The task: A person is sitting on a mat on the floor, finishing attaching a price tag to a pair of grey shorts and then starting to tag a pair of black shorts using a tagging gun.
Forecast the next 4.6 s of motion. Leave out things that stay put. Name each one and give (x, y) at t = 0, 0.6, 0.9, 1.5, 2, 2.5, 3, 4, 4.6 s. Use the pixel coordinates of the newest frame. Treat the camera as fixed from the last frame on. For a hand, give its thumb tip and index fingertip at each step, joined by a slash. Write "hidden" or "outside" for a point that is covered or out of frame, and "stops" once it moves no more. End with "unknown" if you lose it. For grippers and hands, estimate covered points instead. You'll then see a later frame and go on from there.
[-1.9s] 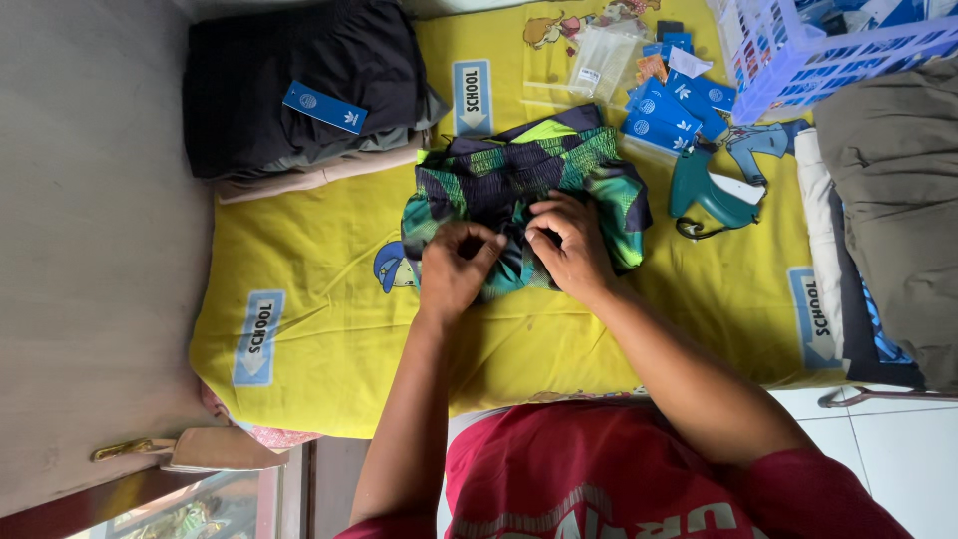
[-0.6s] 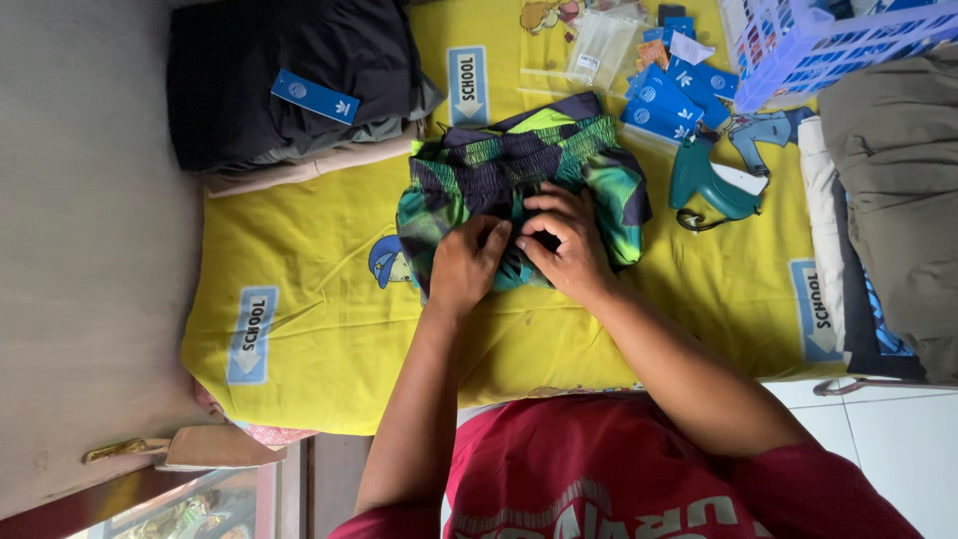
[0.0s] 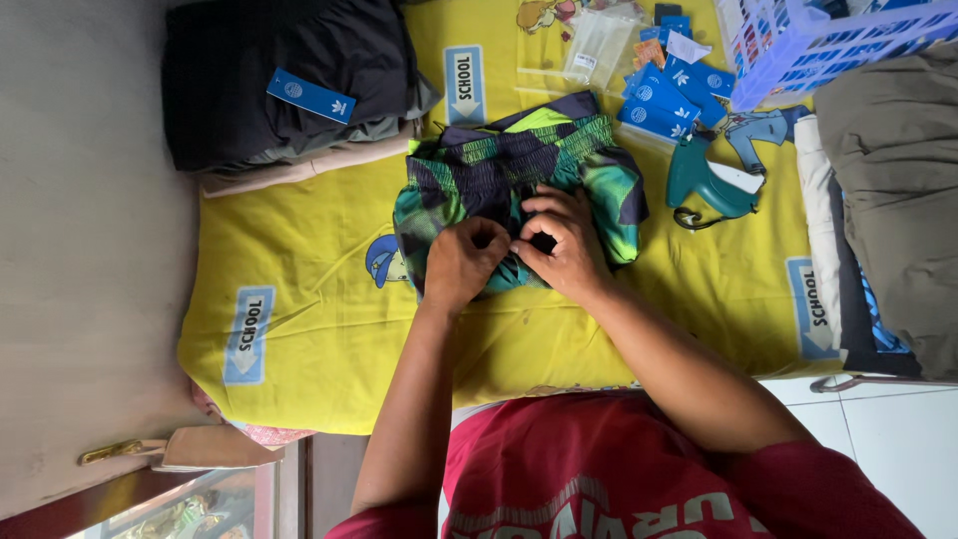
blue paper hang tag: (666, 97) (666, 97) (666, 97) (666, 97) (666, 97) (651, 94) (643, 97) (509, 246) (524, 245)
left hand: (507, 237)/(506, 236) (505, 232)/(504, 233) (503, 236)/(504, 232) (491, 229)/(499, 228) (500, 237)/(499, 233) (496, 233)/(498, 235) (494, 230)/(496, 233) (488, 236)/(493, 231) (489, 240)/(486, 230)
right hand: (508, 244)/(527, 241) (516, 238)/(527, 236) (518, 238)/(526, 234) (519, 234)/(526, 233) (548, 199)/(550, 201) (659, 122)/(651, 105) (647, 74)/(661, 74) (511, 233)/(505, 224) (622, 189)/(610, 168)

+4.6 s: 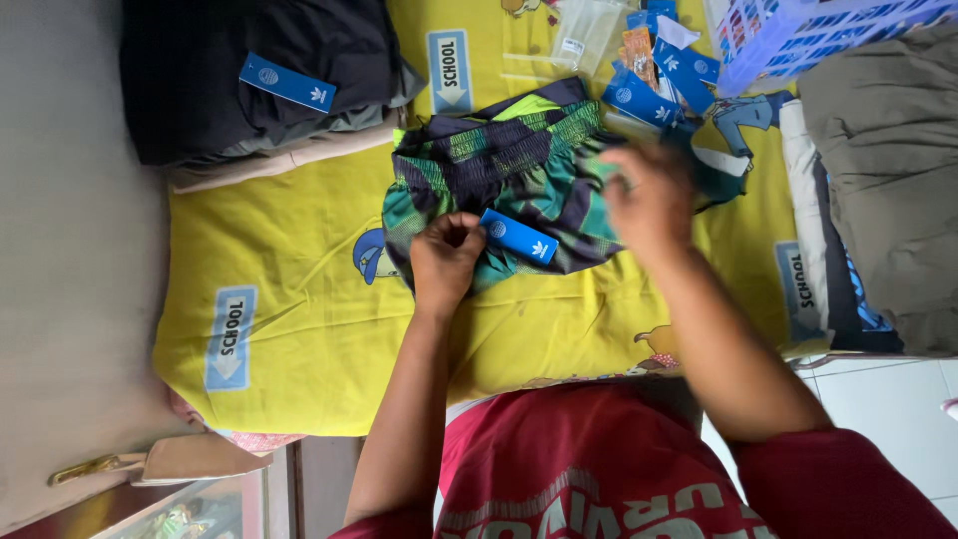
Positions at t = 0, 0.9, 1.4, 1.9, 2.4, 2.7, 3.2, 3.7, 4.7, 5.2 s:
blue paper hang tag: (518, 237) (495, 224) (495, 224) (495, 224) (494, 226) (494, 226) (491, 222) (496, 225) (503, 234) hidden
teal tagging gun: (711, 172) (522, 248) (517, 252) (518, 251) (514, 254) (509, 256) (507, 252) (515, 255) (525, 257) (537, 261)
left hand: (480, 232)/(477, 222) (480, 235)/(480, 222) (477, 234)/(478, 222) (477, 233)/(477, 221) (476, 235)/(481, 223) (481, 239)/(484, 224) (486, 241)/(476, 209) (484, 230)/(481, 218) (493, 241)/(488, 225) (498, 260)/(498, 244)
right hand: (614, 177)/(603, 156) (538, 258)/(519, 215) (533, 260)/(520, 227) (531, 260)/(519, 226) (531, 256)/(515, 229) (528, 250)/(509, 228) (529, 238)/(511, 222) (530, 239)/(515, 224) (521, 250)/(520, 233) (523, 258)/(526, 242)

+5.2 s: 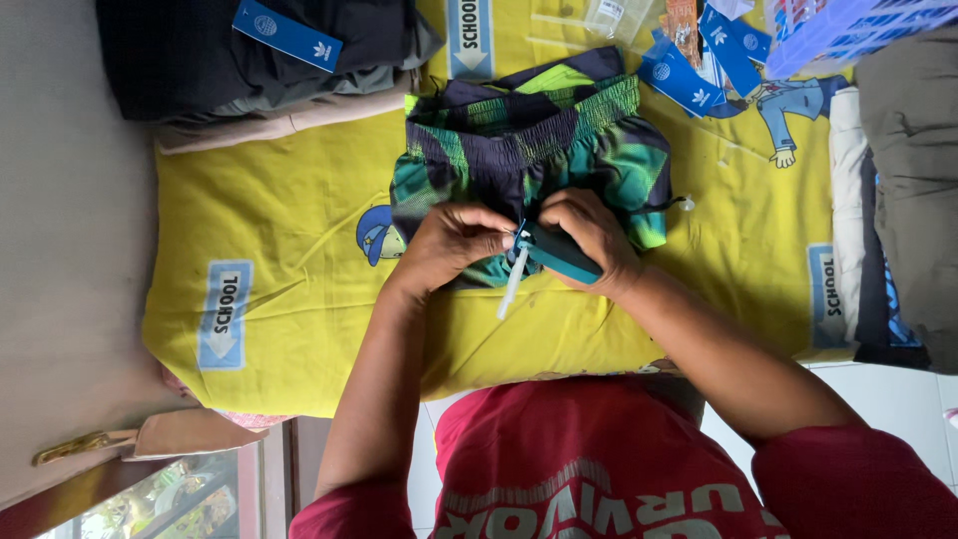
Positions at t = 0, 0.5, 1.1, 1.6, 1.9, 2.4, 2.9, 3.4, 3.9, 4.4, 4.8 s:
green and purple patterned shorts: (528, 162) (530, 162) (529, 160) (530, 163) (535, 167) (538, 172) (539, 167) (534, 159) (519, 151) (522, 161) (435, 107)
blue paper hang tag: hidden hidden hidden hidden (520, 219) (539, 219) (542, 191) (526, 184) (523, 155) (536, 166) (464, 120)
teal tagging gun: (560, 253) (558, 253) (560, 258) (560, 255) (557, 244) (673, 143) (719, 128) (734, 153) stops
left hand: (514, 246)/(515, 228) (514, 241)/(516, 223) (526, 258)/(529, 224) (520, 269)/(523, 223) (511, 241)/(502, 188) (503, 220)/(505, 200) (502, 195)/(499, 191) (422, 144)/(372, 113) (431, 158)/(384, 169) (456, 184)/(436, 161) (351, 136)/(309, 101)
right hand: (541, 245)/(546, 228) (540, 244)/(543, 229) (542, 247)/(548, 234) (536, 246)/(544, 233) (555, 250)/(551, 220) (686, 183)/(702, 115) (722, 152)/(755, 89) (632, 99)/(626, 90) (585, 118)/(634, 71) (591, 129)/(610, 111) (537, 66)/(545, 37)

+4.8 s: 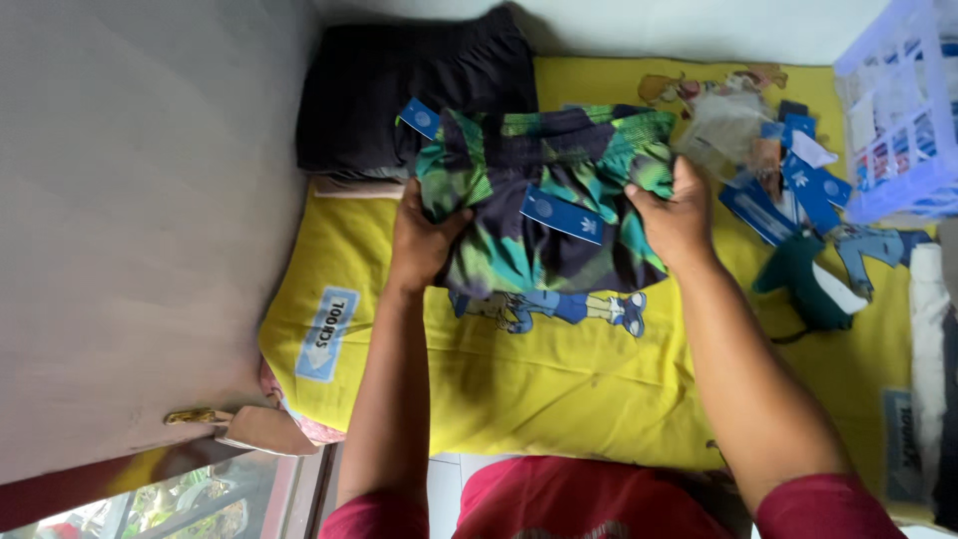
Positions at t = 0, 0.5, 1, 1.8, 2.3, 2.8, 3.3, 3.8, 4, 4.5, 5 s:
green and purple patterned shorts: (542, 202) (427, 84) (411, 80) (426, 101) stops
blue paper hang tag: (563, 216) (437, 98) (399, 86) (430, 110) (422, 101) (438, 118) (435, 106) stops
left hand: (472, 215)/(446, 183) (351, 72)/(281, 42) (379, 46)/(364, 14) (405, 85)/(370, 56) (395, 65)/(370, 28) (420, 92)/(389, 68) (450, 153)/(407, 104) (523, 274)/(516, 270) (604, 330)/(605, 332) (708, 380)/(717, 377) (942, 386)/(929, 362)
right hand: (633, 184)/(644, 164) (513, 66)/(525, 41) (399, 61)/outside (430, 109)/(447, 52) (404, 112)/(429, 38) (417, 132)/(440, 68) (505, 157)/(523, 109) (603, 252)/(611, 254) (666, 318)/(670, 318) (769, 384)/(771, 379) outside

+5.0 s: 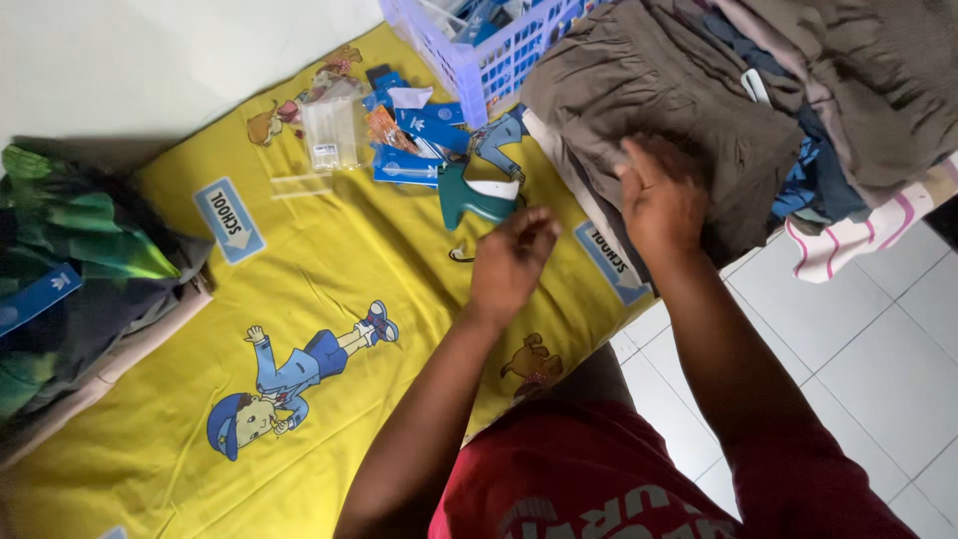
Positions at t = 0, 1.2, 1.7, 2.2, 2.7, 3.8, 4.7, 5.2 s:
grey-brown shorts: (666, 120) (348, 334) (307, 351) (312, 340) (316, 338) stops
left hand: (561, 224)/(551, 209) (226, 361)/(223, 355) (229, 402)/(175, 390) (322, 360)/(314, 353) (337, 343)/(346, 330) (351, 338)/(347, 327) (361, 343)/(335, 316) (336, 346)/(335, 343)
right hand: (620, 162)/(624, 135) (405, 316)/(401, 282) (369, 290)/(354, 283) (362, 329)/(360, 316) (364, 313)/(358, 311) (383, 308)/(374, 288) (392, 300)/(388, 285) (390, 304)/(386, 291)

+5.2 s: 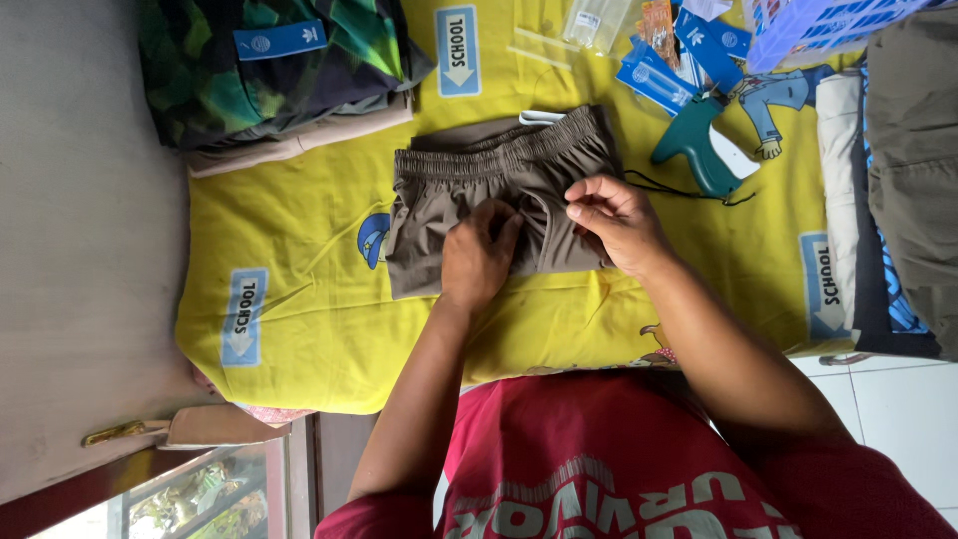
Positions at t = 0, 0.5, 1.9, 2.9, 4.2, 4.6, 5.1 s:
left hand: (517, 219)/(514, 216) (524, 230)/(510, 209) (514, 206)/(521, 222) (532, 219)/(541, 201) (520, 221)/(506, 193) (522, 207)/(530, 195) (533, 198)/(533, 195)
right hand: (570, 208)/(573, 194) (557, 222)/(539, 220) (534, 224)/(536, 219) (542, 216)/(547, 215) (546, 227)/(545, 223) (543, 220)/(545, 215) (533, 231)/(552, 216)

